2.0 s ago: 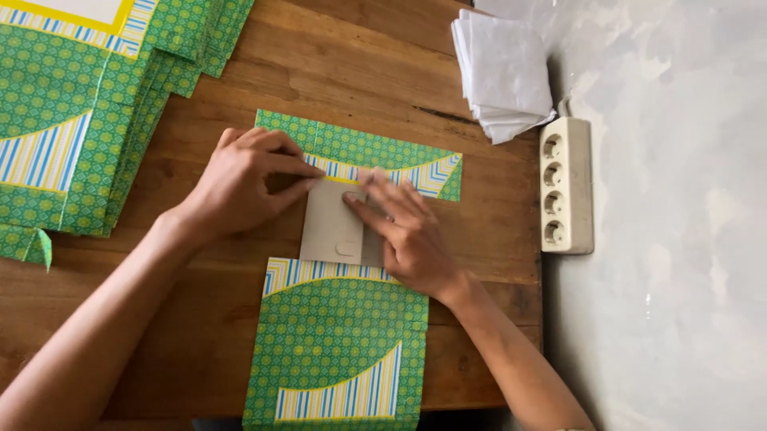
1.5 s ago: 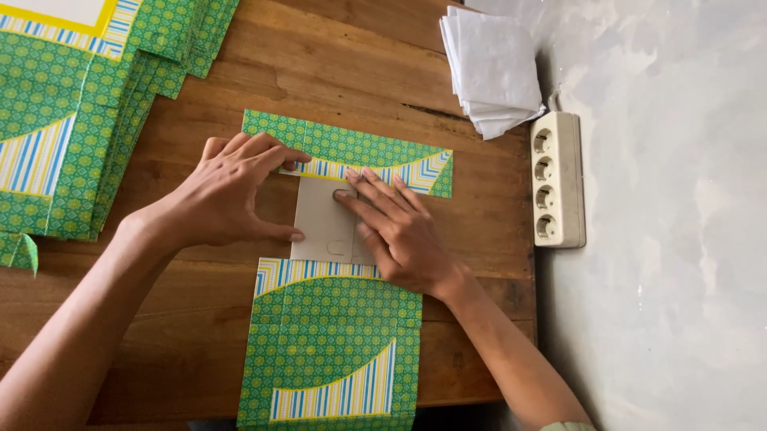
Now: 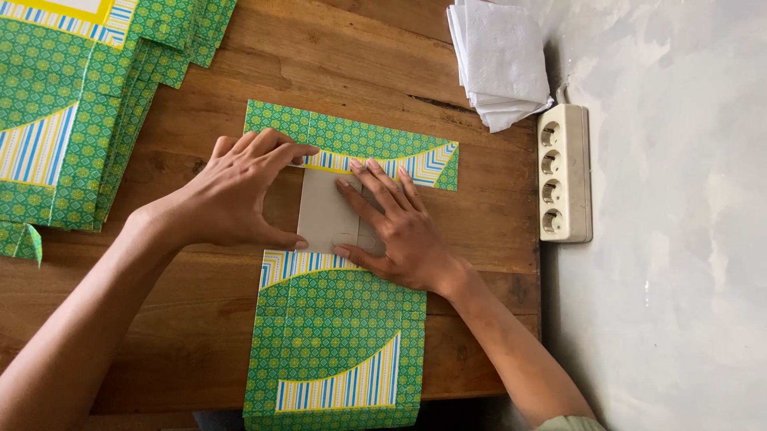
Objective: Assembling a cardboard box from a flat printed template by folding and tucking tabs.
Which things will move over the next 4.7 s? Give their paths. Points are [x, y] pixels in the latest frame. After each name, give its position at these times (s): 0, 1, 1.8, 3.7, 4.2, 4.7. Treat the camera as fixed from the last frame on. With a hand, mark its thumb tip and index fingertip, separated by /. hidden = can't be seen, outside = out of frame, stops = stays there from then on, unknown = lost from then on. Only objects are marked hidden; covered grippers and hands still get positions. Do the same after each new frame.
green patterned cardboard box template: [344, 273] [344, 273] [343, 274] [268, 166] [301, 232] [302, 234]
left hand: [308, 255]/[307, 161] [307, 237]/[305, 153] [303, 202]/[310, 144] [220, 277]/[225, 184] [388, 278]/[370, 179] [348, 191]/[320, 108]
right hand: [332, 251]/[336, 182] [332, 251]/[336, 182] [331, 252]/[335, 181] [449, 167]/[436, 155] [468, 149]/[438, 161] [443, 168]/[432, 168]

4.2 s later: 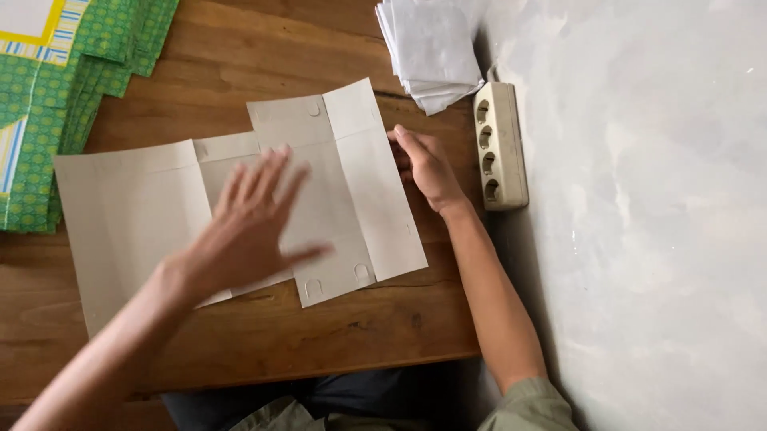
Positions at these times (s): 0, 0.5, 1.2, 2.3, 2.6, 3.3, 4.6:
green patterned cardboard box template: [246, 215] [250, 220] [247, 215] [247, 213] [237, 212] [244, 220] [262, 241]
left hand: [332, 252]/[307, 162] [292, 177]/[256, 103] [348, 316]/[374, 233] [328, 271]/[325, 157] [327, 278]/[313, 136] [333, 293]/[335, 169] [356, 314]/[355, 197]
right hand: [396, 128]/[374, 143] [376, 147]/[368, 149] [378, 144]/[379, 158] [402, 131]/[392, 127] [338, 177]/[332, 161] [343, 215]/[333, 183] [349, 249]/[377, 201]

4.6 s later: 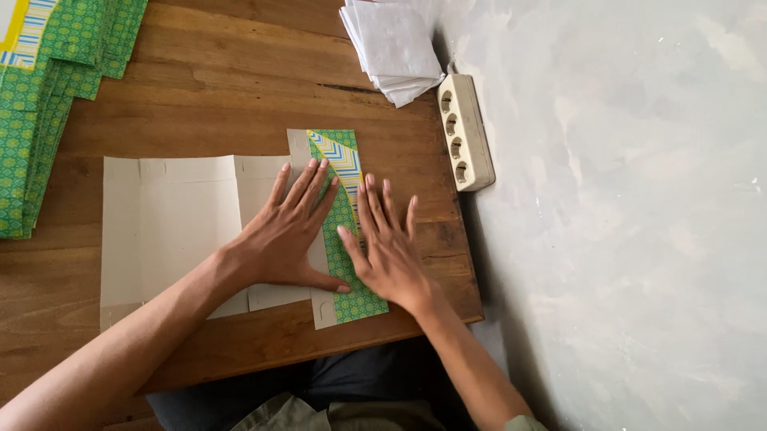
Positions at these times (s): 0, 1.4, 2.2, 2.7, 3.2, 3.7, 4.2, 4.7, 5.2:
left hand: [349, 295]/[338, 183] [349, 292]/[339, 182] [349, 296]/[340, 181] [348, 296]/[339, 181] [347, 296]/[341, 183] [347, 297]/[341, 183] [347, 295]/[339, 183] [345, 292]/[329, 167] [289, 201]/[281, 110]
right hand: [339, 229]/[359, 185] [362, 262]/[367, 216] [359, 177]/[375, 138] [370, 269]/[382, 224] [366, 222]/[382, 179] [360, 173]/[378, 136] [367, 236]/[381, 193] [353, 189]/[368, 145] [347, 212]/[316, 218]

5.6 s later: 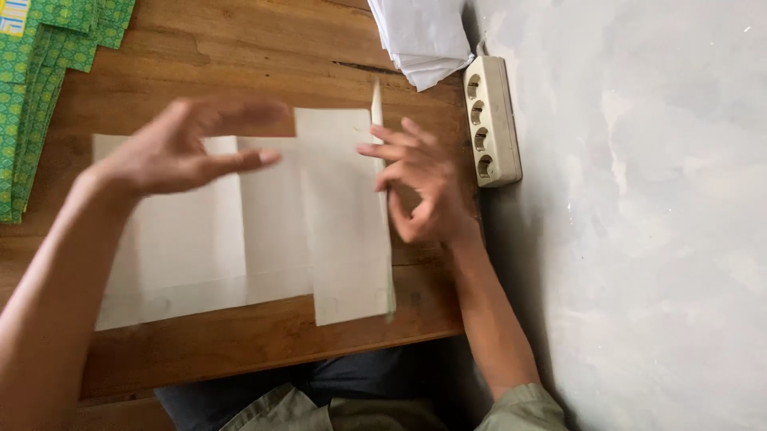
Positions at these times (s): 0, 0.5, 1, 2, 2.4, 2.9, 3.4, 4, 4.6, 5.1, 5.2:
green patterned cardboard box template: [258, 221] [246, 216] [237, 134] [278, 193] [269, 194] [262, 195] stops
left hand: [273, 163]/[287, 112] [203, 152]/[203, 128] [140, 71]/[212, 97] [350, 244]/[367, 186] [349, 245]/[362, 165] [349, 246]/[352, 193] [348, 260]/[348, 194] stops
right hand: [391, 189]/[380, 194] [439, 199]/[390, 152] [446, 134]/[454, 108] [438, 140]/[437, 125] [406, 157]/[400, 111] [377, 163]/[388, 128] [382, 232]/[406, 193] [373, 170]/[396, 132] [374, 188]/[402, 146] [381, 224]/[406, 181] [380, 215]/[404, 172]

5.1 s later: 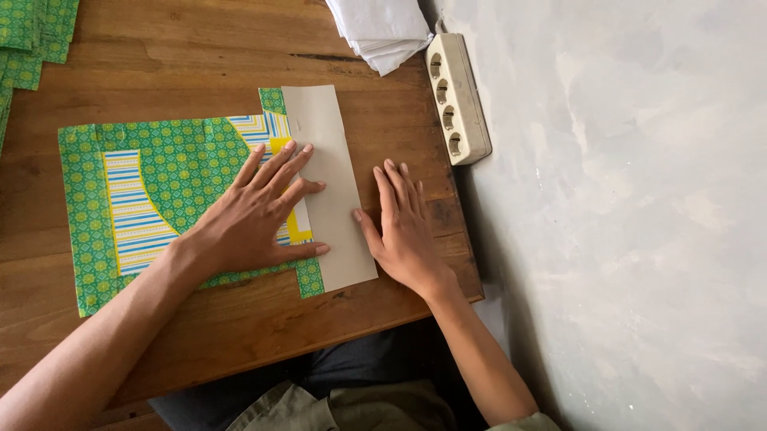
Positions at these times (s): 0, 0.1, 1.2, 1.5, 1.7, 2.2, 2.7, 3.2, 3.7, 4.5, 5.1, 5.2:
green patterned cardboard box template: [230, 200] [230, 200] [232, 202] [234, 203] [234, 203] [234, 204] [230, 203] [229, 202] [235, 200] [273, 80] [219, 123] [225, 118]
left hand: [327, 252]/[318, 186] [326, 253]/[318, 187] [327, 255]/[319, 187] [326, 256]/[321, 189] [326, 255]/[319, 188] [330, 260]/[316, 190] [315, 219]/[279, 122] [303, 208]/[276, 119] [277, 173]/[258, 105] outside/[110, 16] [175, 105]/[131, 68] [207, 134]/[137, 84]
right hand: [356, 214]/[376, 169] [354, 205]/[373, 160] [350, 197]/[372, 145] [357, 225]/[378, 173] [351, 192]/[372, 144] [340, 171]/[360, 126] [343, 201]/[299, 187] [343, 205]/[306, 181] [390, 175]/[391, 186] [346, 182]/[379, 226] [325, 283]/[324, 260] [349, 269]/[344, 245]

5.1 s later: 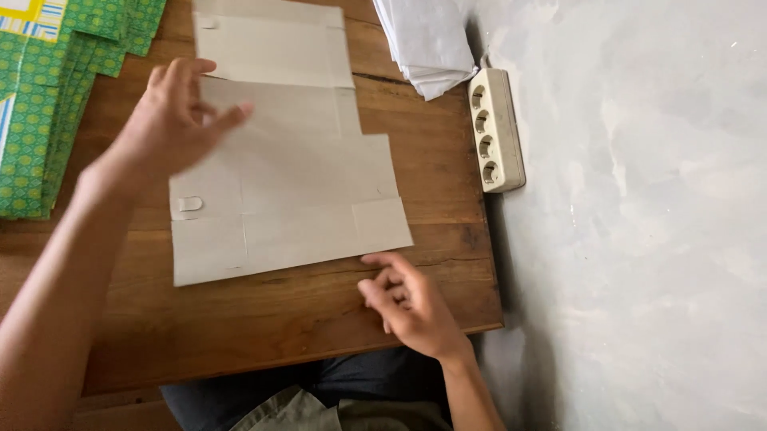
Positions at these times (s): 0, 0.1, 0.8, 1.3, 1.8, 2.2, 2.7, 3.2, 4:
left hand: [250, 106]/[212, 68] [269, 135]/[215, 82] [350, 231]/[340, 157] [350, 231]/[340, 158] [334, 222]/[342, 165] [327, 234]/[338, 150] stops
right hand: [362, 289]/[360, 268] [385, 279]/[379, 255] [401, 239]/[404, 226] [394, 246]/[407, 222] [354, 238]/[341, 230] [356, 206]/[352, 191] [349, 219]/[353, 187] [353, 259]/[336, 174] [346, 217]/[335, 174]

